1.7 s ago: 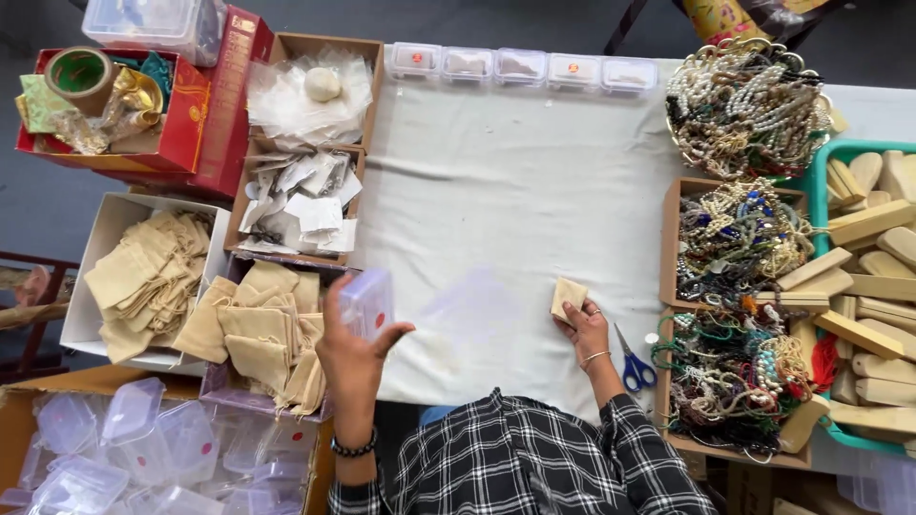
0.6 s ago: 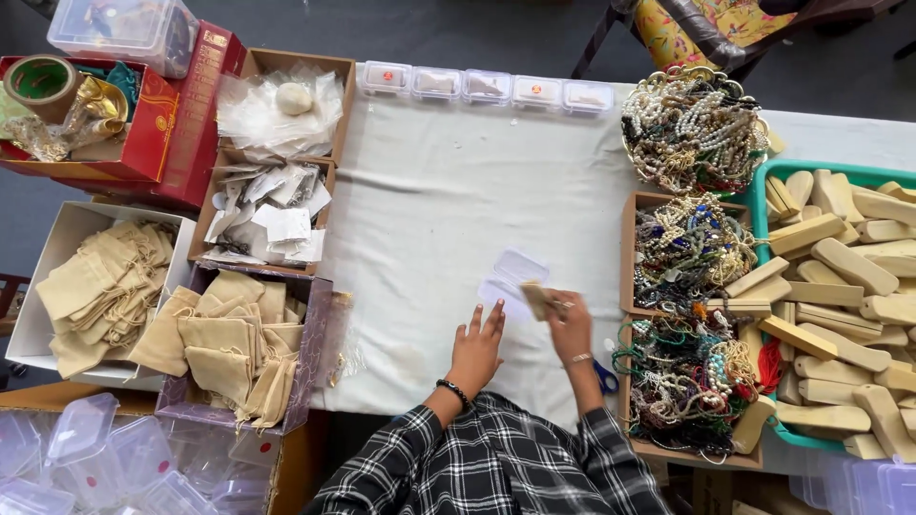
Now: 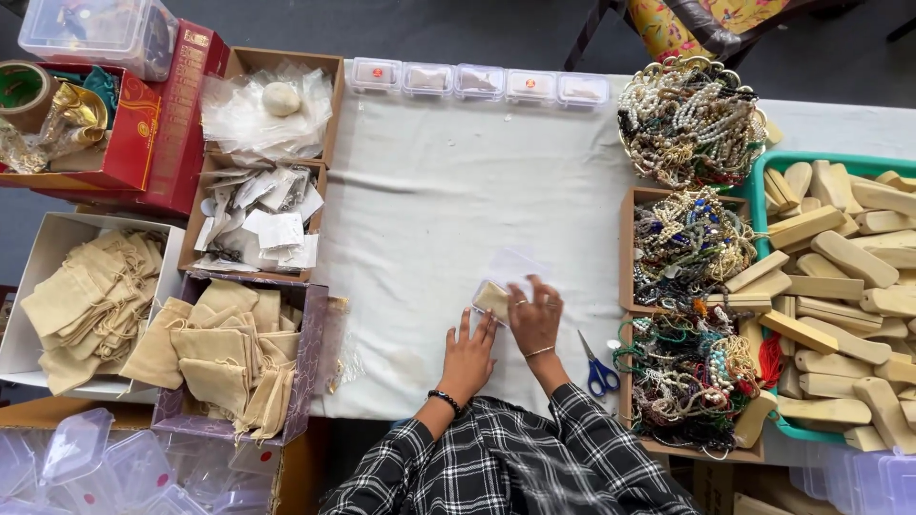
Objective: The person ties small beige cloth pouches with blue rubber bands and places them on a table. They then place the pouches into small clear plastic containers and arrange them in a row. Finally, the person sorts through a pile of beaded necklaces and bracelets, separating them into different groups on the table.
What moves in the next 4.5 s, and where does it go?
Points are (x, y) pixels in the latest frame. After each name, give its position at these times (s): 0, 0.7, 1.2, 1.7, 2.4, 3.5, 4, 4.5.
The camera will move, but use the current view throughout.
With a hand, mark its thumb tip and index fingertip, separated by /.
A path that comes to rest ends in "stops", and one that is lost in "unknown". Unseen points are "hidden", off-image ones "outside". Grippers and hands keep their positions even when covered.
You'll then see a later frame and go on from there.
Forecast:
small clear plastic container: (501, 290) (498, 300) (500, 302) (500, 306) (546, 234) stops
small clear plastic container: (428, 79) (428, 79) (428, 79) (428, 79) (428, 79) (435, 189) (445, 228) (445, 228)
small clear plastic container: (479, 82) (479, 82) (479, 82) (479, 82) (479, 82) (486, 144) (475, 152) (475, 152)
clear plastic container with red sticker: (531, 86) (531, 86) (531, 86) (531, 86) (531, 86) (531, 86) (520, 71) (418, 72)
left hand: (492, 359)/(493, 317) (479, 335)/(480, 326) (473, 318)/(476, 305) (468, 316)/(473, 312) (345, 300)/(347, 325) unknown
right hand: (511, 298)/(514, 283) (506, 330)/(506, 310) (505, 330)/(503, 316) (507, 327)/(503, 319) (543, 254)/(552, 248) (437, 218)/(440, 175) (523, 99)/(521, 81) (435, 110)/(408, 59)

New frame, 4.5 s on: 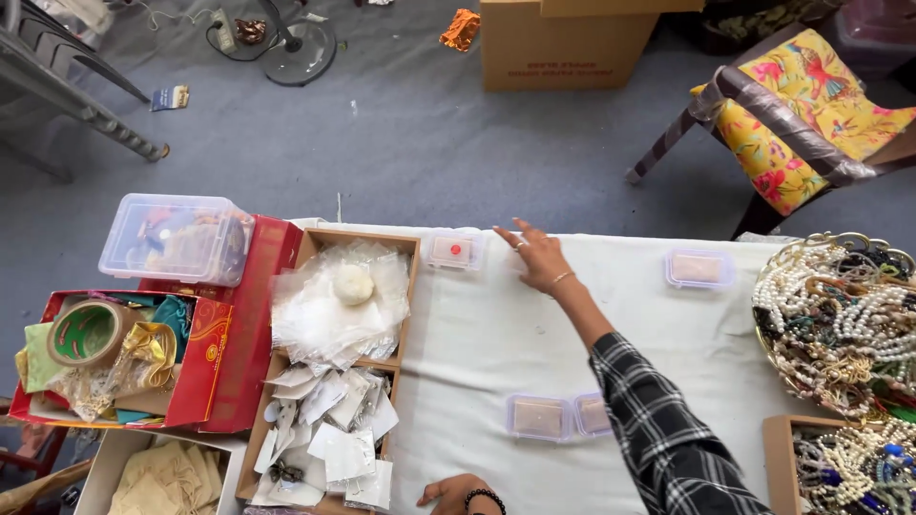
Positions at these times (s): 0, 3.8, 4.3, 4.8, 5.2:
small clear plastic container: (538, 418) (617, 250) (625, 246) stops
small clear plastic container: (591, 415) (591, 415) (608, 401) (682, 249) (678, 238)
right hand: (525, 275)/(495, 227) (618, 274)/(606, 228) (613, 432)/(583, 364) (685, 276)/(675, 229) (677, 280)/(673, 233)

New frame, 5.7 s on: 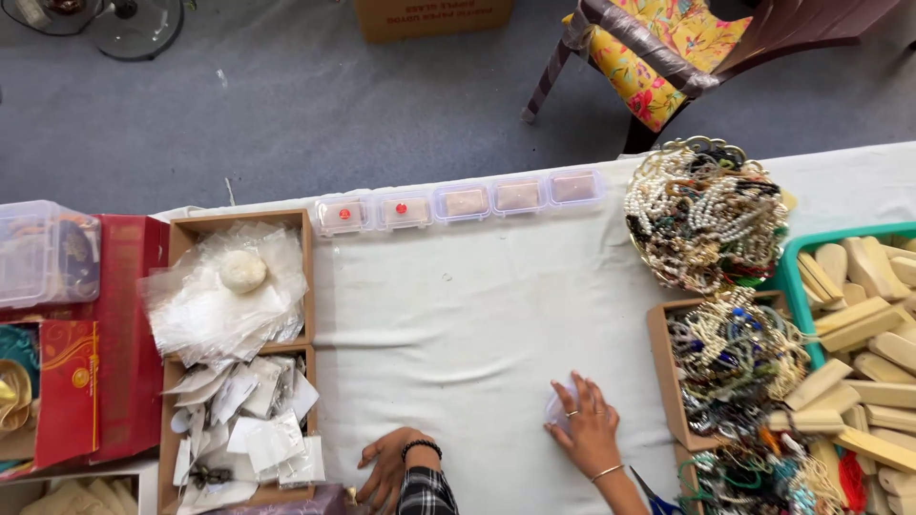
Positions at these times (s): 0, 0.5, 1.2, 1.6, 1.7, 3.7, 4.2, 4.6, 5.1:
small clear plastic container: (567, 409) (557, 408) (631, 497) (621, 429) (621, 429) (570, 181) (594, 195) stops
left hand: (368, 424)/(361, 464) (420, 467)/(376, 470) outside outside outside unknown
right hand: (554, 418)/(558, 377) (534, 417)/(547, 382) outside/(589, 500) (599, 505)/(611, 512) outside (576, 203)/(561, 157) (546, 328)/(554, 300) (645, 457)/(641, 435) (666, 439)/(664, 428)

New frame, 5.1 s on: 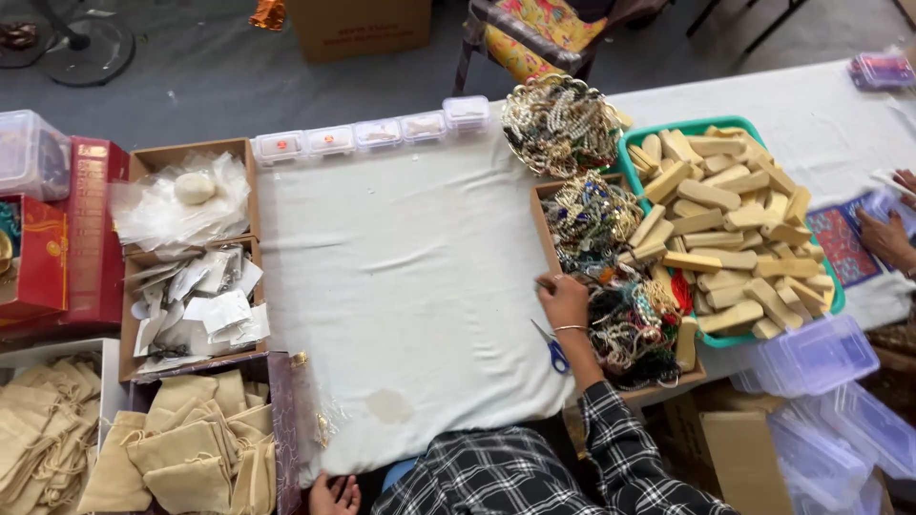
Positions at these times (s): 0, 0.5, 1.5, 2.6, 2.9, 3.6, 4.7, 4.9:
green bead necklace with white tag: hidden hidden hidden hidden hidden (493, 193) (508, 196) (472, 242)
black bead strands: hidden hidden (443, 292) (443, 292) (436, 291) (542, 101) (549, 99) (549, 99)
white pearl necklace: hidden hidden (560, 284) (480, 274) (474, 267) (574, 114) (547, 116) (547, 116)
left hand: (319, 462)/(335, 467) (330, 452)/(343, 458) (329, 449)/(339, 451) (337, 439)/(347, 441) (340, 432)/(354, 435) (345, 432)/(356, 440) unknown
right hand: (541, 287)/(539, 278) (577, 292)/(586, 268) (572, 296)/(581, 285) (476, 314)/(475, 303) (456, 282)/(461, 275) (564, 75)/(580, 65) (494, 237)/(495, 221) (459, 276)/(458, 268)

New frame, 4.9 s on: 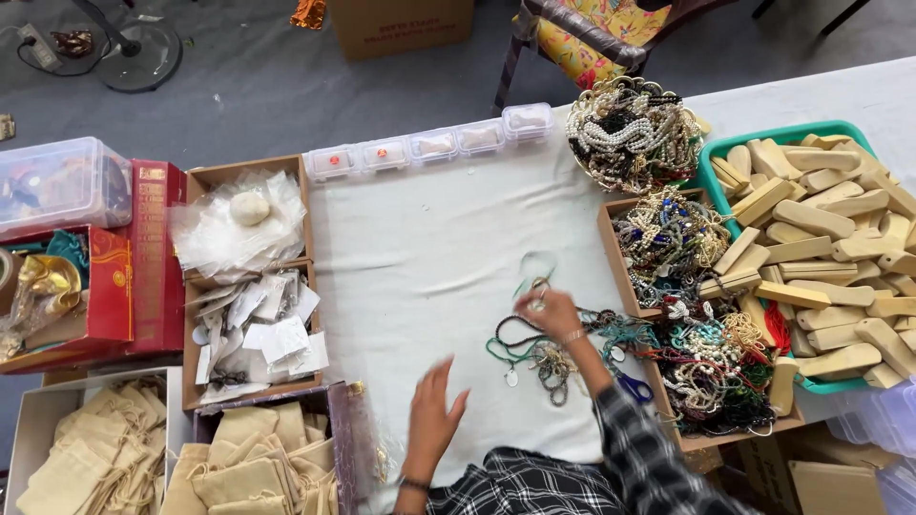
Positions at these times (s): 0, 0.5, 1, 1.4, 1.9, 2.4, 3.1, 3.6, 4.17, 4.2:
green bead necklace with white tag: (535, 275) (523, 371) (516, 425) (431, 395) (464, 401) (471, 415) (475, 430) (478, 418) (508, 349) (513, 330)
left hand: (468, 394)/(451, 361) (468, 378)/(479, 388) (481, 395)/(509, 406) (417, 385)/(423, 384) (444, 390)/(458, 393) (434, 393)/(467, 389) (428, 391)/(487, 415) (457, 389)/(482, 411) (426, 402)/(439, 396) (424, 405)/(437, 398)
right hand: (521, 310)/(520, 301) (581, 335)/(585, 325) (508, 399)/(503, 390) (537, 382)/(533, 374) (490, 397)/(482, 390) (483, 408)/(469, 407) (475, 412)/(467, 399) (488, 411)/(487, 392) (501, 357)/(497, 345) (508, 341)/(503, 330)

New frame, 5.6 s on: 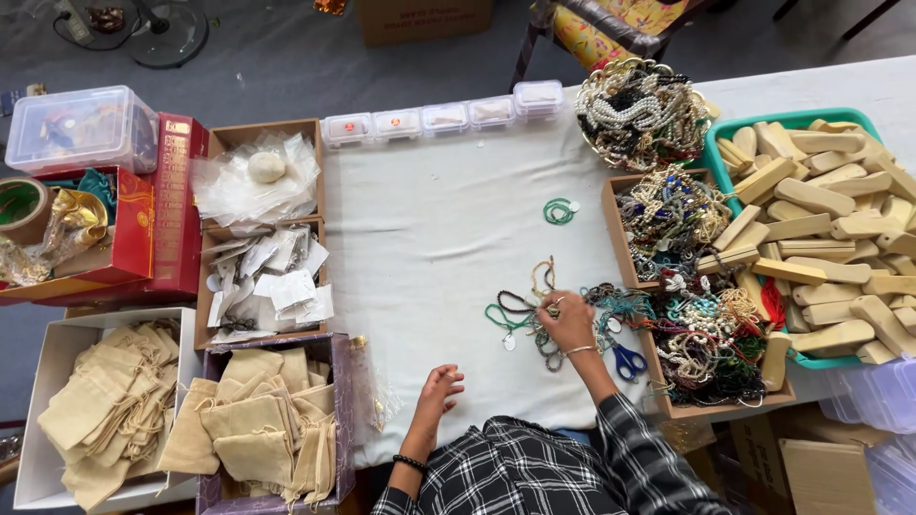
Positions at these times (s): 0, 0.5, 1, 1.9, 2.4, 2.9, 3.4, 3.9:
thin pale gold chain: (551, 309) (511, 333) (516, 353) (493, 352) (491, 345) (508, 369) (487, 367) (470, 342)
left hand: (451, 371)/(459, 367) (485, 346)/(485, 348) (504, 363)/(503, 338) (418, 355)/(420, 371) (411, 351)/(409, 353) (423, 378)/(424, 379) (466, 368)/(471, 343) (465, 342)/(458, 323)
right hand: (541, 312)/(542, 310) (537, 327)/(534, 328) (519, 353)/(517, 352) (573, 342)/(562, 339) (580, 344)/(574, 340) (602, 340)/(599, 337) (507, 365)/(499, 350) (485, 352)/(482, 340)

